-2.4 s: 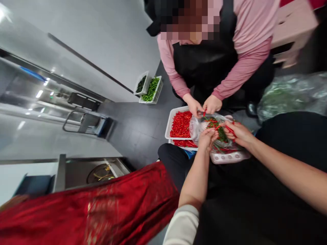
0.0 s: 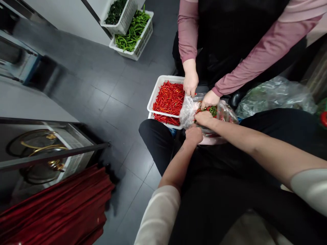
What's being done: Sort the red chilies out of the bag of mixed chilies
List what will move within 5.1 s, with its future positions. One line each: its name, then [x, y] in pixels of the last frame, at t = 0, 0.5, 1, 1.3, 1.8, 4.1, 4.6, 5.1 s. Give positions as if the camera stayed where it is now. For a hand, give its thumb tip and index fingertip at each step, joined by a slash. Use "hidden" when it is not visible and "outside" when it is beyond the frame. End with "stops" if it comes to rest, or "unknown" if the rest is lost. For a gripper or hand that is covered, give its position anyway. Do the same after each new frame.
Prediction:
clear plastic bag of mixed chilies: [208, 114] [209, 118] [209, 118] [210, 117] [219, 117] [204, 121] [200, 118] [212, 116]
handful of red chilies: hidden hidden [228, 119] [228, 117] [237, 112] [209, 108] hidden hidden
left hand: [203, 133]/[200, 131] [201, 124]/[201, 123] [213, 123]/[208, 119] [212, 122]/[210, 120] [214, 109]/[214, 109] unknown
right hand: [198, 121]/[198, 119] [221, 121]/[218, 119] [224, 121]/[224, 120] [223, 117]/[223, 115] [226, 112]/[223, 115] [199, 110]/[201, 114] [170, 78]/[167, 86] [219, 136]/[220, 137]

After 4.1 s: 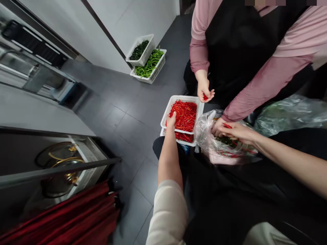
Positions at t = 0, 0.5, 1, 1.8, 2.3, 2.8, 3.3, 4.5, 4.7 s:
clear plastic bag of mixed chilies: [222, 138] [218, 135] [229, 134] [229, 133] [229, 134] [232, 133] [232, 135] [234, 130] [233, 129]
right hand: [217, 128]/[220, 131] [186, 98]/[183, 105] [242, 155]/[242, 156] [227, 141]/[225, 142] [224, 145]/[222, 145] [231, 147]/[232, 149] [244, 147]/[243, 147] [248, 136]/[243, 135] [241, 129]/[238, 127]

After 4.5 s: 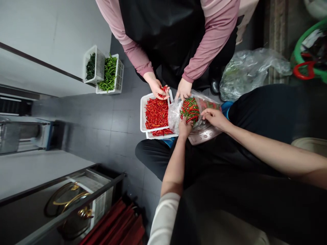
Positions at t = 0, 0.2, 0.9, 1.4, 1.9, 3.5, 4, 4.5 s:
handful of red chilies: hidden [189, 116] [177, 111] [181, 111] [181, 110] [185, 107] [206, 113] [208, 102]
left hand: [190, 121]/[191, 117] [189, 118]/[190, 114] [175, 108]/[177, 111] [178, 110]/[179, 114] [178, 108]/[181, 108] [177, 108]/[178, 106] [190, 113]/[190, 107] [196, 109]/[191, 105]
right hand: [203, 115]/[201, 115] [195, 112]/[194, 110] [195, 113]/[198, 110] [183, 102]/[188, 111] unknown

